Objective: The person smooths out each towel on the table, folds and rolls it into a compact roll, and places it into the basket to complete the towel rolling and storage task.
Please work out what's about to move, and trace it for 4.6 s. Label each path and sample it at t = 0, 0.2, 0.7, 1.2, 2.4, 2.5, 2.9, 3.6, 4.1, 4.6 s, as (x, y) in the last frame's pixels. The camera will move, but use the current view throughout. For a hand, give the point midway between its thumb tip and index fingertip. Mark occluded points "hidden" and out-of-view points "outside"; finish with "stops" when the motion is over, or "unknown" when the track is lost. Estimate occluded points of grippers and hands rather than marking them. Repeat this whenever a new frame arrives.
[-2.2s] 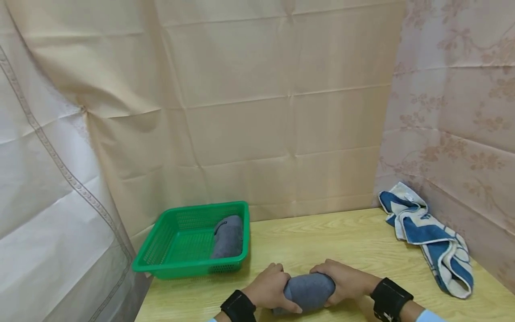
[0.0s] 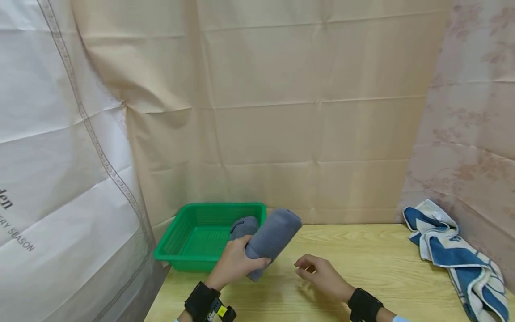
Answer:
rolled gray towel: (271, 241) (250, 229) (219, 222) (215, 224) (223, 228) (223, 228) (224, 230) (225, 232) stops
left hand: (265, 249) (249, 237) (217, 229) (213, 232) (220, 240) (220, 241) (220, 243) (223, 245) stops
right hand: (296, 268) (284, 261) (260, 261) (258, 256) stops

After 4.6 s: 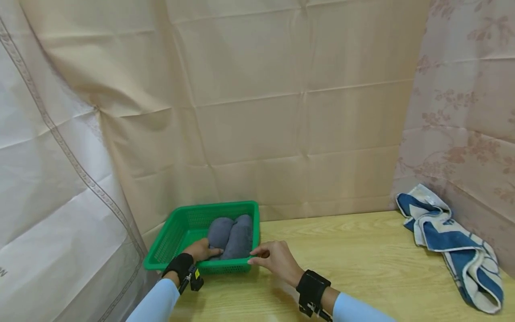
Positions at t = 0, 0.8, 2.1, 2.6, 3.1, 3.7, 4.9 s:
blue and white cartoon towel: (451, 242) (451, 242) (449, 237) (446, 237) (398, 240) (350, 280) (333, 273)
left hand: (219, 249) (216, 240) (305, 280) (304, 283) (309, 285) (309, 282) (306, 291)
right hand: (250, 258) (251, 259) (422, 249) (440, 242) (401, 255) (352, 292) (338, 255)

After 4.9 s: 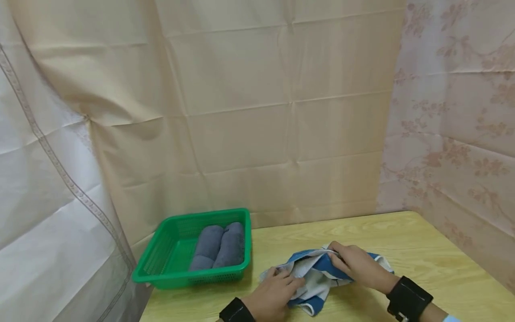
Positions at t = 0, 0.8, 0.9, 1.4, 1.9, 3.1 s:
blue and white cartoon towel: (323, 274) (310, 270) (310, 269) (326, 275) (335, 275) (343, 282)
left hand: (298, 295) (301, 299) (299, 298) (285, 290) (287, 275) (304, 294)
right hand: (329, 257) (322, 260) (326, 256) (342, 249) (362, 258) (377, 267)

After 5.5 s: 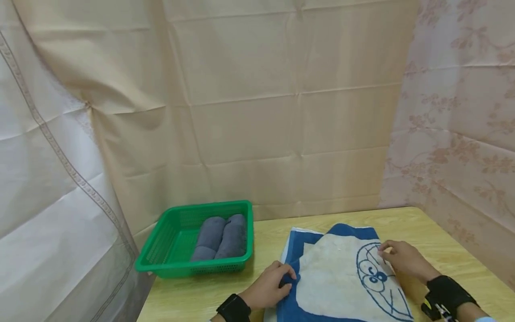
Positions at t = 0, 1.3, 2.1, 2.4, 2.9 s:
blue and white cartoon towel: (338, 276) (329, 268) (321, 269) stops
left hand: (293, 283) (297, 302) (277, 291) (275, 298) (268, 300)

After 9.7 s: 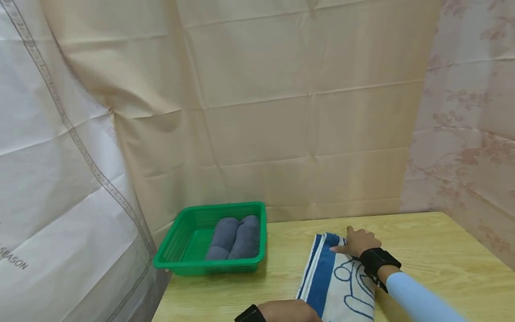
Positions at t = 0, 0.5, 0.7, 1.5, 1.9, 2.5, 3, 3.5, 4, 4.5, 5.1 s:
blue and white cartoon towel: (338, 282) (331, 282) (330, 283) (329, 283) (330, 284) (332, 290) stops
left hand: outside outside (328, 311) (307, 236) (317, 243) (319, 255) (318, 261) (304, 257) (308, 256) (309, 257) (308, 264)
right hand: (341, 241) (323, 240) (328, 234) (341, 247) (344, 247) (348, 256) (352, 258) (347, 266) (346, 257) (346, 259) (347, 262)

